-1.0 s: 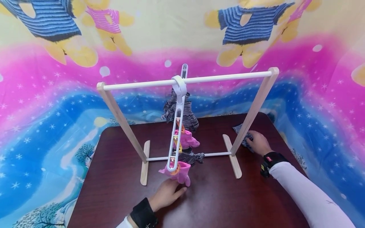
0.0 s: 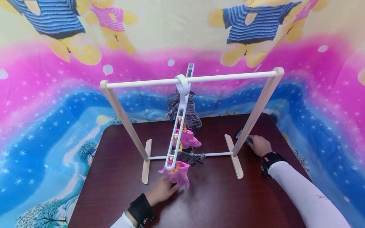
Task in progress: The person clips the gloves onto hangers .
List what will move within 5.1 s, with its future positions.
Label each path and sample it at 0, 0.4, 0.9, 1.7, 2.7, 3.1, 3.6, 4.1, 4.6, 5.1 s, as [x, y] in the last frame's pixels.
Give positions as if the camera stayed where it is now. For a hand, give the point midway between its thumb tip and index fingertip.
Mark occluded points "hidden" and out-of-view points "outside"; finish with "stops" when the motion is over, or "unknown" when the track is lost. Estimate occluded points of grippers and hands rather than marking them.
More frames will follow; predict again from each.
grey knitted glove: [244, 137] [245, 137] [251, 137] [263, 140] [268, 145] [262, 148] [247, 152] [239, 151] [232, 147] [227, 138]
left hand: [183, 181] [177, 178] [172, 173] [165, 168] [160, 161] [157, 156] [157, 149] [160, 134] [166, 124] [170, 113]
right hand: [249, 141] [252, 139] [255, 138] [268, 141] [275, 144] [269, 148] [252, 152] [243, 151] [236, 147] [232, 136]

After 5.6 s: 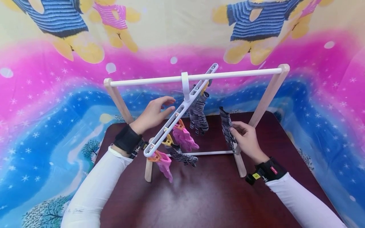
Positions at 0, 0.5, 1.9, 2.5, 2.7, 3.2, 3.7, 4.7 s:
grey knitted glove: [227, 129] [225, 117] [223, 121] stops
left hand: [177, 105] [182, 93] [202, 98] [198, 97] [194, 97] [189, 94] [186, 94] [186, 74]
right hand: [232, 126] [230, 115] [228, 119] stops

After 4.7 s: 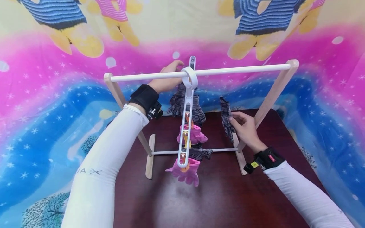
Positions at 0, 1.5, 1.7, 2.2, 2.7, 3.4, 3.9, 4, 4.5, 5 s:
grey knitted glove: [226, 118] [226, 118] [226, 118] [226, 118] [226, 119] [226, 119] [223, 116] [221, 115] [213, 110] [207, 105]
left hand: [189, 70] [185, 73] [183, 72] [184, 74] [182, 77] [179, 76] stops
right hand: [232, 117] [232, 118] [232, 118] [232, 118] [232, 118] [232, 118] [229, 114] [227, 113] [218, 106] [212, 101]

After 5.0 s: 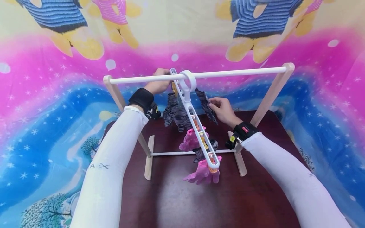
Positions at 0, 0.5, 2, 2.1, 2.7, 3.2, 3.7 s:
grey knitted glove: [206, 106] [203, 103] [194, 103] [193, 104] [189, 104] hidden hidden
right hand: [210, 102] [209, 100] [197, 98] [196, 98] stops

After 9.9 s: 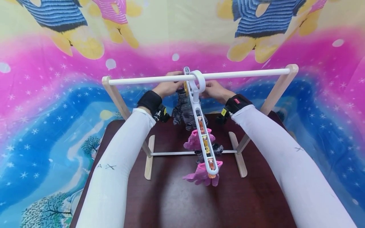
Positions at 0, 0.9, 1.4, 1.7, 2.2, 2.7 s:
left hand: [189, 76] [183, 77] [179, 83] [181, 86] [174, 89] [173, 100]
right hand: [199, 88] [204, 87] [205, 92] [207, 96] [209, 102] [211, 109]

